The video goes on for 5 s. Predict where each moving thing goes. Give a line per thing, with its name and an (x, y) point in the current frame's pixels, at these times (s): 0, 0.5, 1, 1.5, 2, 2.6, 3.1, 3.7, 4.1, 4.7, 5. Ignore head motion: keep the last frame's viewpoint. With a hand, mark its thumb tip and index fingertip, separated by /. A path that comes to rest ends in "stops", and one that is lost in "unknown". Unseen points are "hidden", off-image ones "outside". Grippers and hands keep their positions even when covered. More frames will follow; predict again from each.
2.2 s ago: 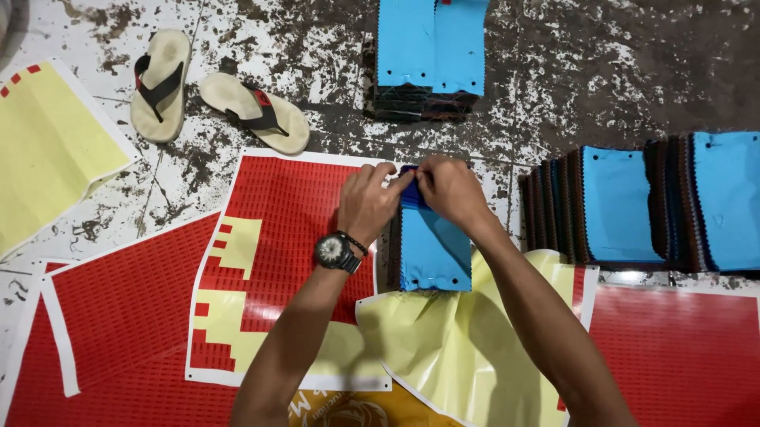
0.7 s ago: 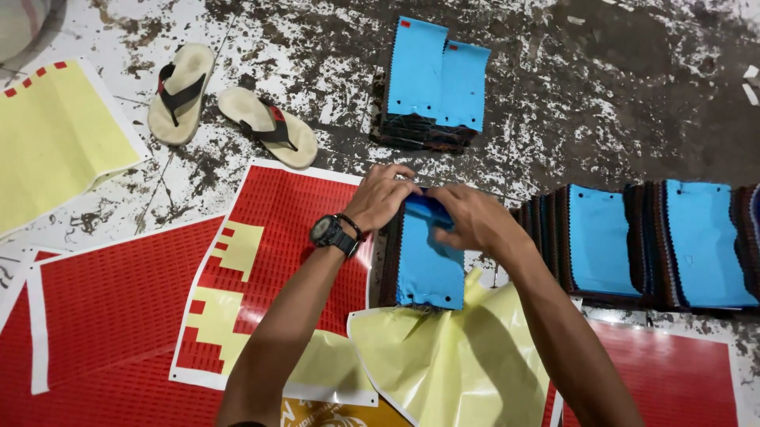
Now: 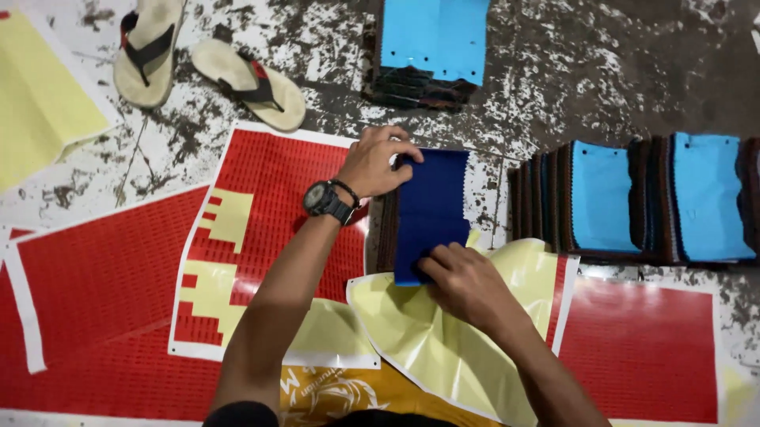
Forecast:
fabric swatch stack: (427, 217) (424, 189) (423, 210) stops
yellow backing sheet with a strip of red stickers: (463, 330) (463, 330) (470, 316) (471, 311) (464, 313) (466, 311) (467, 309) (459, 308) (453, 307) (448, 305) (454, 306)
left hand: (408, 171)/(417, 163) (486, 234)/(498, 232) (533, 390)/(553, 378) (532, 390)/(552, 378) (538, 382)/(550, 373) (544, 378)/(554, 348) (535, 379)/(548, 338) (538, 375)/(544, 335) (530, 370)/(543, 336) (540, 361)/(553, 330) (534, 356)/(557, 337)
right hand: (431, 283)/(423, 269) (541, 286)/(551, 265) (538, 390)/(546, 381) (539, 389)/(543, 387) (528, 381)/(542, 380) (529, 378)/(545, 376) (537, 380)/(553, 380) (547, 374)/(555, 372) (535, 369)/(542, 371) (534, 364)/(548, 366) (539, 362)/(547, 369)

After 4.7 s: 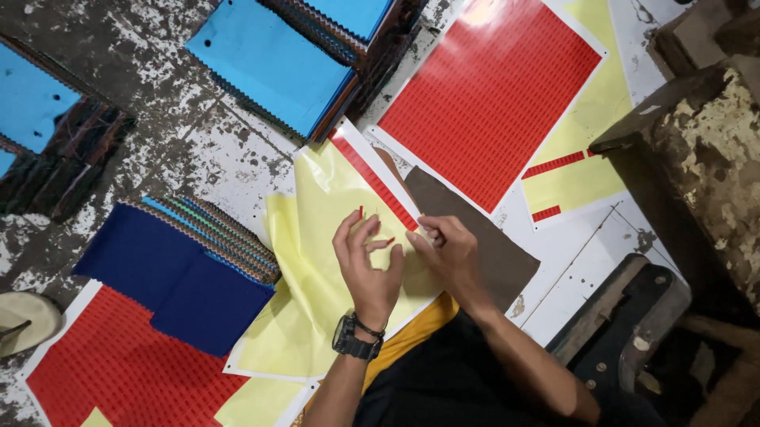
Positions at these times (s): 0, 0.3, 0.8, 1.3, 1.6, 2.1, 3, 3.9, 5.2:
fabric swatch stack: (178, 273) (178, 273) (178, 273) (178, 273) (178, 273) (178, 273) (178, 273) (189, 281) (209, 270)
small red sticker: hidden hidden hidden hidden hidden (208, 303) (87, 270) hidden hidden
left hand: (398, 243)/(374, 217) (395, 240)/(384, 216) (372, 235)/(351, 218) (362, 235)/(348, 220) (337, 232)/(326, 216) (171, 320)/(203, 307) (92, 309)/(89, 288) (71, 322)/(25, 293) (88, 297)/(87, 272)
right hand: (409, 236)/(422, 221) (406, 236)/(416, 233) (413, 239)/(422, 222) (403, 237)/(408, 232) (366, 288)/(371, 269) (222, 294)/(210, 295) (101, 263)/(104, 258) (118, 292)/(110, 285) (109, 247)/(110, 243)

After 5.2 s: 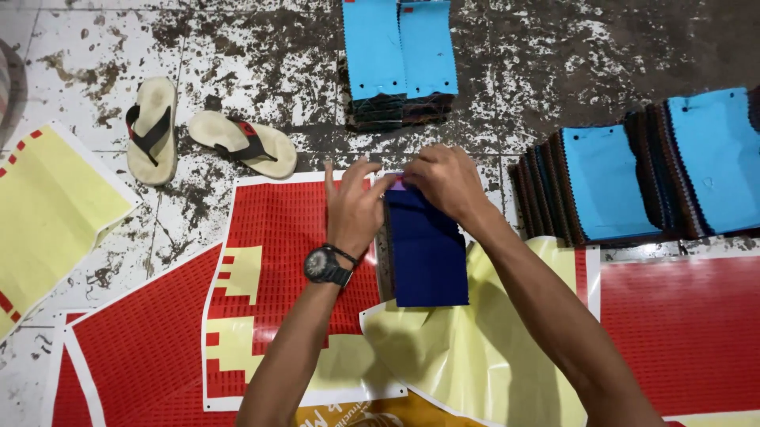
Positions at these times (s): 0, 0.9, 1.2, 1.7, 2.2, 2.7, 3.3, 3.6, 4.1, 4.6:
small red sticker: hidden hidden hidden hidden hidden (398, 203) (395, 179) stops
left hand: (374, 191)/(392, 180) (376, 191)/(384, 150) (366, 189)/(383, 170) (376, 189)/(394, 183) (360, 190)/(371, 168) (398, 159)/(398, 156) (369, 191)/(381, 183) (379, 193)/(394, 183) (362, 190)/(376, 175) (394, 155)/(397, 151)
right hand: (405, 177)/(410, 176) (407, 194)/(403, 192) (410, 189)/(409, 188) (405, 188)/(407, 188) (409, 173)/(417, 181) (401, 202)/(397, 201) (406, 185)/(405, 185) (407, 190)/(408, 187) (406, 175)/(418, 182) (403, 211)/(399, 209)

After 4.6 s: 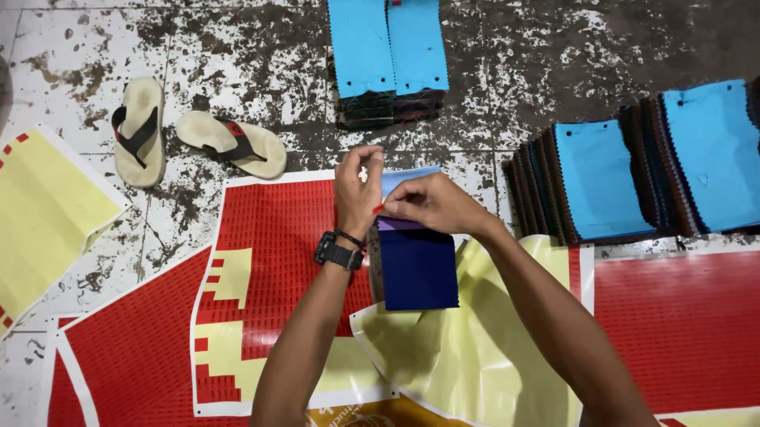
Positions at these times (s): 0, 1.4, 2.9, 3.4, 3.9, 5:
small red sticker: (384, 180) (384, 180) (384, 180) (372, 184) (359, 189) hidden
small red sticker: hidden (384, 170) (389, 158) (393, 148) (392, 143) (405, 126)
left hand: (379, 154)/(381, 150) (352, 172)/(353, 157) (380, 192)/(376, 188) (371, 185)/(377, 177) (327, 173)/(339, 162) (379, 193)/(378, 187)
right hand: (387, 212)/(383, 209) (391, 211)/(391, 179) (397, 193)/(395, 163) (388, 182)/(397, 156) (389, 178)/(397, 151) (407, 173)/(410, 130)

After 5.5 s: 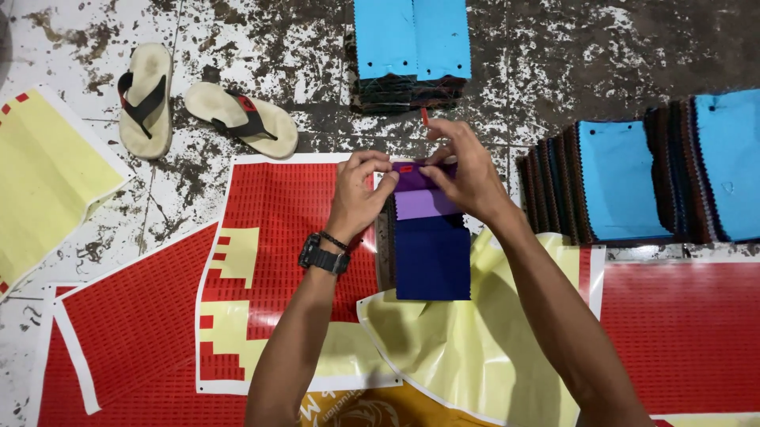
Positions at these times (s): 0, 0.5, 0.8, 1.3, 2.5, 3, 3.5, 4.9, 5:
small red sticker: hidden (379, 181) (396, 174) (399, 173) (401, 165) hidden hidden hidden hidden
small red sticker: (424, 115) (427, 131) (424, 116) (417, 111) (410, 137) (450, 110) (454, 123) (436, 140) (435, 143)
small red sticker: hidden hidden (409, 150) (410, 134) hidden hidden (439, 153) (429, 160) (427, 162)
left hand: (396, 177)/(393, 174) (363, 172)/(368, 153) (363, 160)/(373, 144) (380, 167)/(386, 154) (373, 179)/(386, 170) (397, 170)/(401, 162) (399, 171)/(399, 171) (403, 214)/(411, 210) (403, 215)/(411, 210)
right hand: (427, 166)/(429, 121) (432, 184)/(428, 137) (409, 179)/(426, 121) (411, 172)/(418, 116) (421, 159)/(412, 140) (439, 160)/(450, 116) (457, 161)/(455, 129) (448, 166)/(445, 149) (446, 169)/(441, 152)

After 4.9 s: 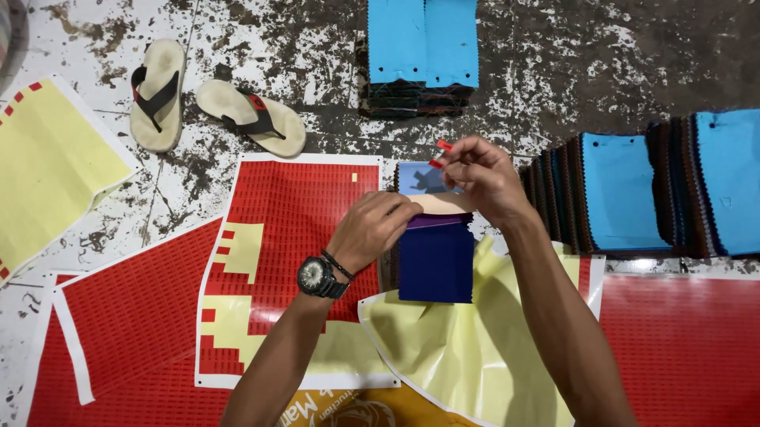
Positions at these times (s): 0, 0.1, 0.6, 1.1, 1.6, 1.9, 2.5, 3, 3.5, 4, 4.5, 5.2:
small red sticker: (444, 145) (443, 147) (438, 150) (410, 169) (409, 172) (408, 172) (408, 169) (408, 169) (408, 169) hidden hidden hidden
small red sticker: (436, 164) (434, 166) (434, 172) (430, 188) hidden hidden hidden hidden hidden hidden hidden (406, 170)
left hand: (408, 216)/(417, 212) (408, 216)/(416, 212) (413, 217)/(419, 212) (407, 172)/(408, 166) (401, 180)/(400, 177) (387, 183)/(393, 176) (390, 187)/(400, 177) (388, 187)/(403, 174) (386, 177)/(397, 168) (405, 175)/(410, 169) (413, 218)/(413, 218) (389, 189)/(399, 180)
right hand: (455, 170)/(452, 153) (452, 173)/(448, 156) (449, 169)/(446, 158) (417, 170)/(418, 171) (416, 177)/(416, 177) (415, 178)/(413, 176) (412, 176)/(410, 173) (413, 175)/(411, 173) (439, 170)/(425, 140) (444, 173)/(445, 146) (433, 161)/(443, 123) (412, 175)/(416, 148)

